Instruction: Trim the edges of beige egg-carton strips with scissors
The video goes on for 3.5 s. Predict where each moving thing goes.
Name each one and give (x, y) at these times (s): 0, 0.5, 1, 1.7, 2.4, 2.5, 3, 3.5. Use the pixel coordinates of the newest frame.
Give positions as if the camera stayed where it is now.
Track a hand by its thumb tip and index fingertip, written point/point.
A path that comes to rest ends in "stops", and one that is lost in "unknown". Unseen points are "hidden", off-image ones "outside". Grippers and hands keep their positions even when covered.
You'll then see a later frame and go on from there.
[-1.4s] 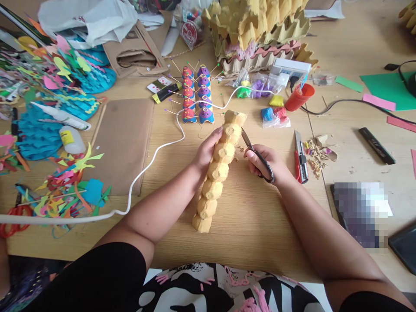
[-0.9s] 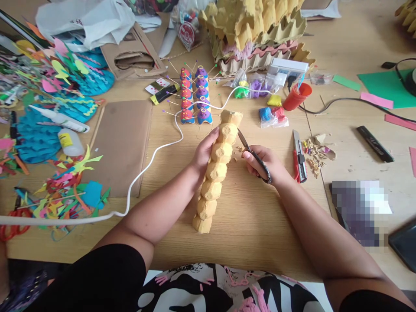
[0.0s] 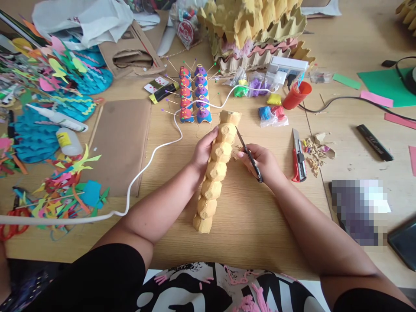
right hand: (231, 153)/(242, 160) (230, 153)/(241, 159) (231, 155)/(244, 161) (234, 157)/(246, 161) (237, 155)/(244, 154) stops

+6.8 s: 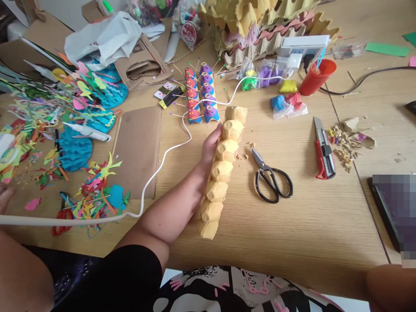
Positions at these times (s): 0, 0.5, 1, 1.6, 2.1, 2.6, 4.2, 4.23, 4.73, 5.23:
yellow-beige egg-carton strip: (222, 171) (223, 171) (222, 172) (223, 172) (223, 172) (223, 173) (223, 132) (223, 131) (214, 127) (207, 130)
black-handled scissors: (268, 175) (268, 175) (268, 175) (261, 168) (274, 161) (281, 132) (293, 132) (294, 130) (297, 128) (290, 132)
left hand: (220, 115)/(234, 129) (220, 115)/(234, 129) (223, 117)/(232, 130) (225, 116)/(233, 131) (225, 117)/(234, 130) (228, 119)/(236, 133) (242, 132)/(246, 135) (239, 131)/(245, 136) (235, 125)/(238, 136) (246, 129)/(241, 122)

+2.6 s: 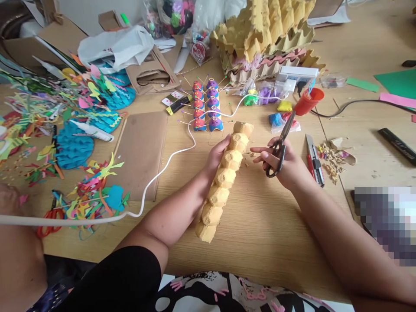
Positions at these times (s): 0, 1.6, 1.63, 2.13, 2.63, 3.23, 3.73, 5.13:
yellow-beige egg-carton strip: (225, 179) (228, 142) (228, 141) (220, 136) (214, 138) (193, 144) (194, 141) (194, 141)
black-handled scissors: (280, 146) (289, 147) (291, 145) (293, 144) (287, 147) (268, 163) (275, 173) (270, 168)
left hand: (232, 131)/(238, 143) (246, 143)/(248, 146) (243, 142)/(247, 147) (240, 137)/(241, 146) (250, 140)/(244, 134) (232, 134)/(226, 131) stops
right hand: (258, 152)/(270, 145) (276, 138)/(281, 143) (276, 137)/(282, 142) (271, 140)/(284, 138) (264, 145)/(276, 143) (252, 172)/(258, 168) (255, 176)/(270, 181) (253, 166)/(269, 175)

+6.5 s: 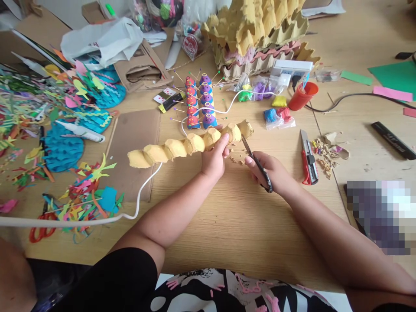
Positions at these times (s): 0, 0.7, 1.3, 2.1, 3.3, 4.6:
left hand: (230, 130)/(224, 131) (231, 130)/(226, 132) (230, 127)/(224, 132) (232, 130)/(225, 128) (221, 124)/(219, 118) (234, 135)/(227, 129)
right hand: (239, 158)/(256, 169) (239, 158)/(250, 165) (239, 157)/(251, 164) (239, 156)/(249, 162) (239, 160)/(252, 165) (241, 157)/(252, 164)

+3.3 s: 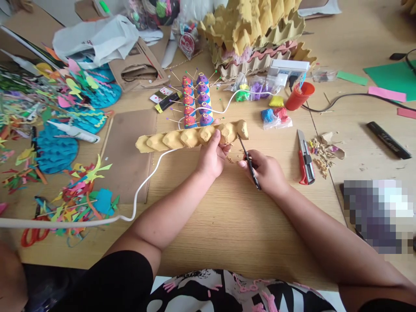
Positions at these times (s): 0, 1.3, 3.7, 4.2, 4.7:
yellow-beige egg-carton strip: (191, 138) (192, 147) (187, 155) stops
left hand: (218, 124)/(216, 118) (230, 135)/(224, 129) (230, 138)/(224, 141) (230, 139)/(227, 142) (231, 139)/(224, 140)

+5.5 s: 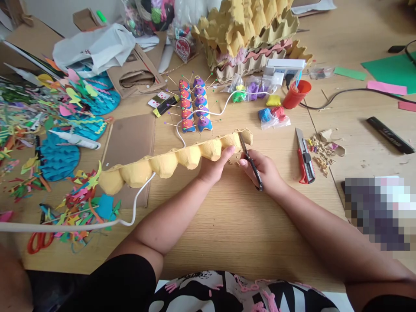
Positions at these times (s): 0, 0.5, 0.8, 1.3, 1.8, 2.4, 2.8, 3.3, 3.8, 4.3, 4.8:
yellow-beige egg-carton strip: (184, 158) (178, 152) (181, 153) (184, 155) (187, 156) (186, 152) (178, 161) (180, 165) (181, 161) (193, 146) (183, 147)
black-handled scissors: (250, 162) (246, 161) (247, 161) (252, 161) (251, 162) (252, 162) (248, 166) (249, 166) (248, 176) (251, 174) (247, 182)
right hand: (234, 161)/(243, 165) (230, 159)/(242, 165) (230, 159)/(241, 164) (236, 163)/(245, 166) (238, 162)/(244, 164) (240, 161)/(244, 163) (235, 168)/(241, 167) (236, 169)/(242, 168) (230, 176)/(240, 173) (235, 176)/(241, 171) (230, 184)/(239, 178)

